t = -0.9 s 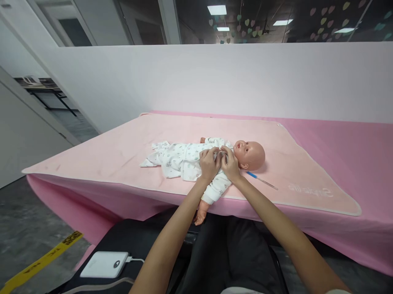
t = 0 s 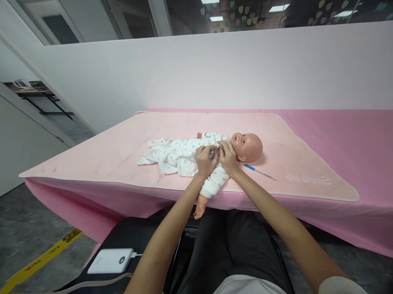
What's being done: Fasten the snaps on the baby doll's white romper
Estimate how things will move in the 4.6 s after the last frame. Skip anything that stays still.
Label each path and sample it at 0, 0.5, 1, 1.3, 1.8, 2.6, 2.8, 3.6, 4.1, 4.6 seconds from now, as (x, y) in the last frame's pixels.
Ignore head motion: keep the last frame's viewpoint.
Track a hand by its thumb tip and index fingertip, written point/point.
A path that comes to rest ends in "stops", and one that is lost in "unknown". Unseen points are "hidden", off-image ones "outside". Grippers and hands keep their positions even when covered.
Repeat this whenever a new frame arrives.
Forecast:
left hand: (216, 149)/(216, 149) (216, 151)/(217, 155) (215, 150)/(219, 151) (215, 150)/(219, 151) (215, 151)/(218, 152) (205, 151)/(209, 149) (206, 153)/(209, 151) (207, 149)/(208, 149) stops
right hand: (222, 147)/(215, 144) (222, 148)/(215, 145) (222, 149)/(215, 145) (222, 148)/(215, 145) (221, 148)/(215, 144) (225, 148)/(218, 147) (225, 149)/(219, 147) (214, 151)/(211, 149) stops

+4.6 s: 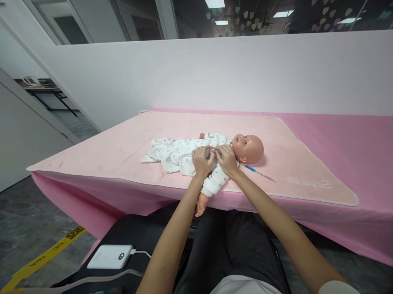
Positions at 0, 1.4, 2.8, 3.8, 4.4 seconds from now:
left hand: (211, 151)/(213, 150) (208, 152)/(210, 153) (206, 150)/(207, 152) (197, 155)/(200, 154) (198, 155)/(201, 151)

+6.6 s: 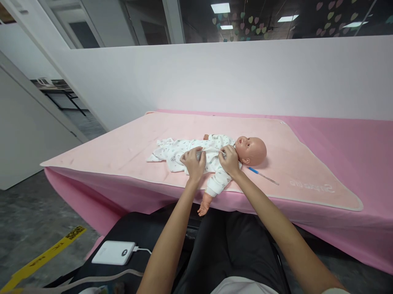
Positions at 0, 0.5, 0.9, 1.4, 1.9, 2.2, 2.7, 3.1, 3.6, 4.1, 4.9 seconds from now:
thermometer with blue end: (263, 176) (263, 176) (263, 176) (263, 175) (252, 158) (231, 135) hidden hidden hidden hidden hidden
left hand: (203, 152)/(203, 150) (199, 152)/(196, 150) (186, 156)/(186, 150) (226, 152)/(226, 150) (211, 132)/(212, 131) (212, 127)/(216, 123) (213, 140)/(218, 130) (186, 154)/(194, 153) (221, 136)/(220, 137) (219, 135)/(215, 137) (215, 135)/(213, 140)
right hand: (221, 152)/(220, 155) (222, 152)/(220, 155) (222, 153)/(217, 151) (274, 183)/(271, 181) (271, 163)/(264, 161) (243, 137)/(239, 142) (220, 132)/(222, 128) (235, 144)/(233, 150) (248, 136)/(245, 140) (260, 138)/(248, 143) (265, 138)/(258, 141)

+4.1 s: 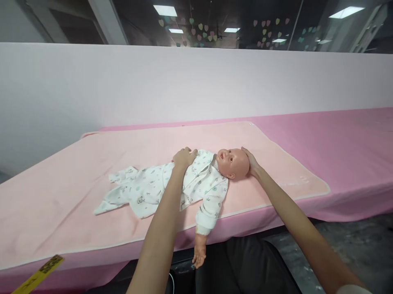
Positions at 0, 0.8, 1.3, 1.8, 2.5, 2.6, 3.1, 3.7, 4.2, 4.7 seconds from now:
right hand: (241, 147)/(230, 154) (244, 146)/(238, 149) (240, 146)/(236, 151) (243, 145)/(240, 142) (241, 146)/(237, 146) (240, 146)/(235, 148) (240, 145)/(235, 151) (243, 142)/(238, 148) (243, 142)/(238, 148) (241, 143)/(235, 152)

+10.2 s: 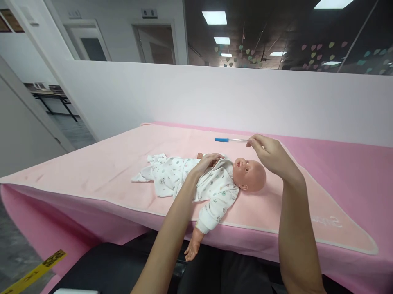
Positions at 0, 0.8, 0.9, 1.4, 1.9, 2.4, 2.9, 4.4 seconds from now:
thermometer with blue end: (232, 140) (225, 136) (225, 137) (264, 206) (267, 206) stops
left hand: (222, 159)/(224, 160) (227, 166)/(227, 166) (226, 167)/(227, 166) (225, 172)/(226, 168) (222, 163)/(221, 160) (222, 167)/(224, 163) (223, 168)/(224, 165) (220, 171)/(222, 170)
right hand: (253, 140)/(247, 149) (249, 136)/(240, 139) (250, 137)/(241, 139) (279, 208)/(274, 207) (226, 175)/(219, 170) (226, 174)/(218, 170) (226, 173)/(219, 168) (226, 170)/(221, 170)

